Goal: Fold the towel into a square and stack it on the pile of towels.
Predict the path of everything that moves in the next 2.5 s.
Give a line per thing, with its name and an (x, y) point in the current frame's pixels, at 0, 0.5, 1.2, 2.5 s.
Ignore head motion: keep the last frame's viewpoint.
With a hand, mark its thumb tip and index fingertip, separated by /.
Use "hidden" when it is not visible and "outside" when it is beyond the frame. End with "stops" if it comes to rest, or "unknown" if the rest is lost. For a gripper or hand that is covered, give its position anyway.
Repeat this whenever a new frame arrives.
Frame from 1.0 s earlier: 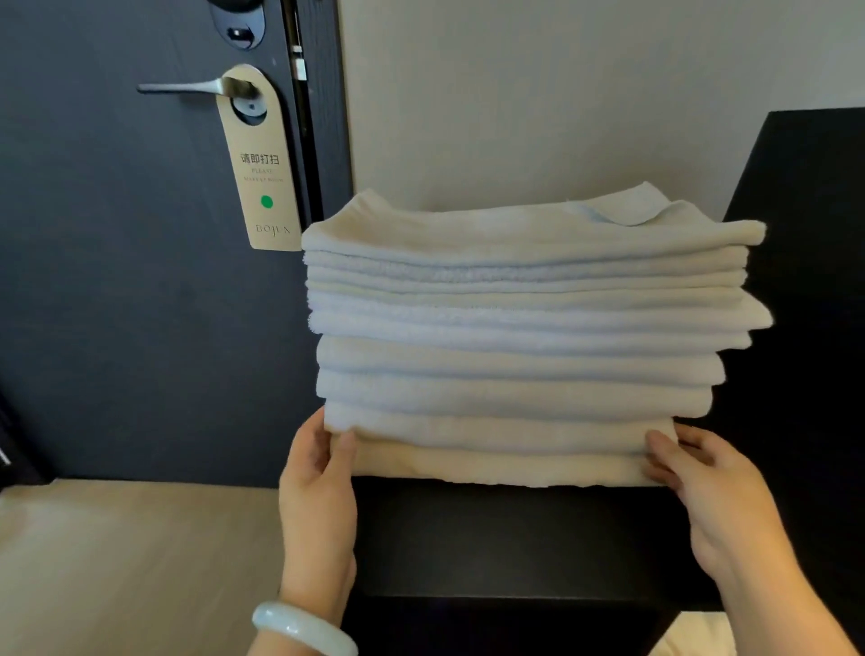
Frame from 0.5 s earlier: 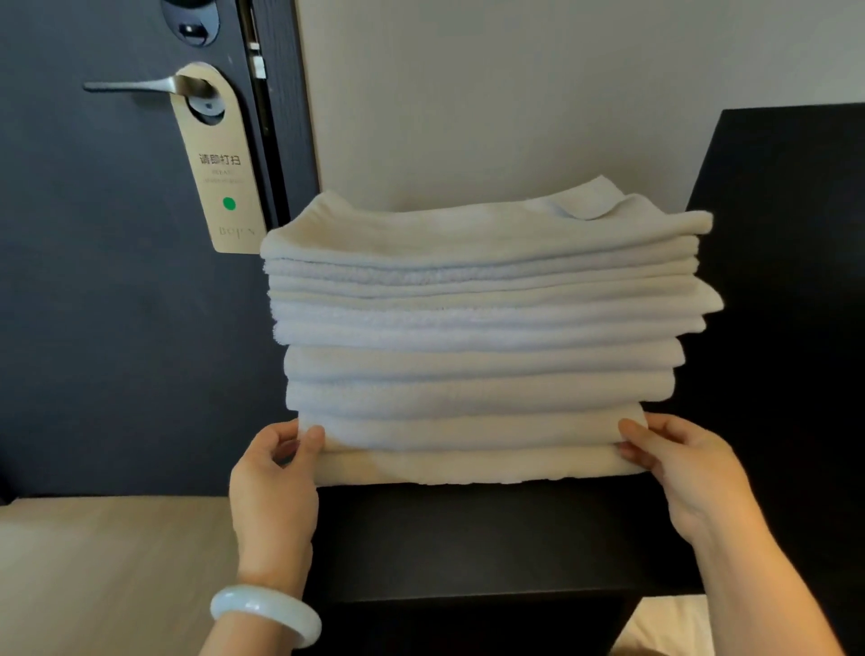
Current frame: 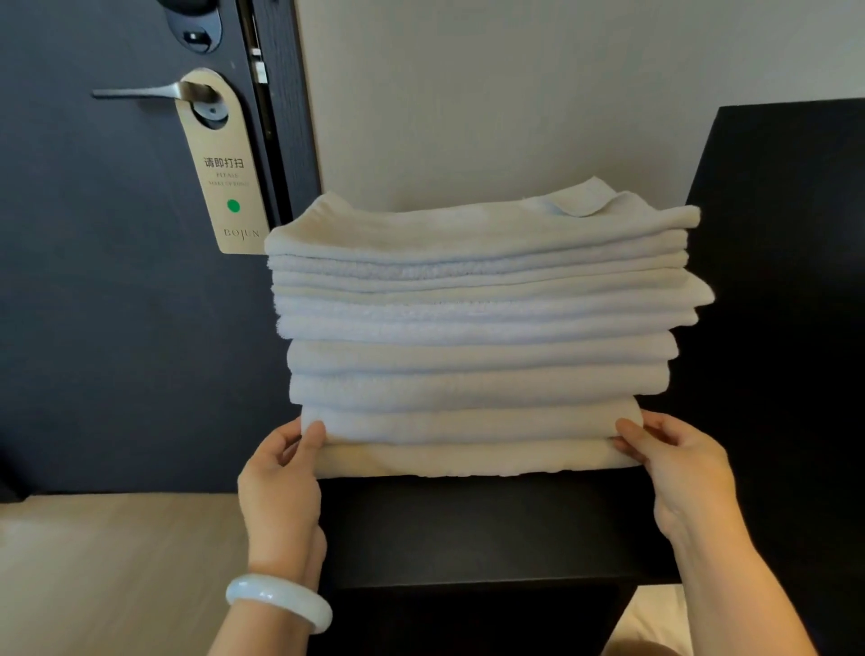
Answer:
left hand: (309, 421)/(314, 413) (386, 395)/(386, 333) (427, 263)/(406, 232) (429, 234)/(404, 228)
right hand: (615, 422)/(627, 403) (569, 392)/(574, 317) (551, 179)/(546, 154) (529, 226)/(541, 224)

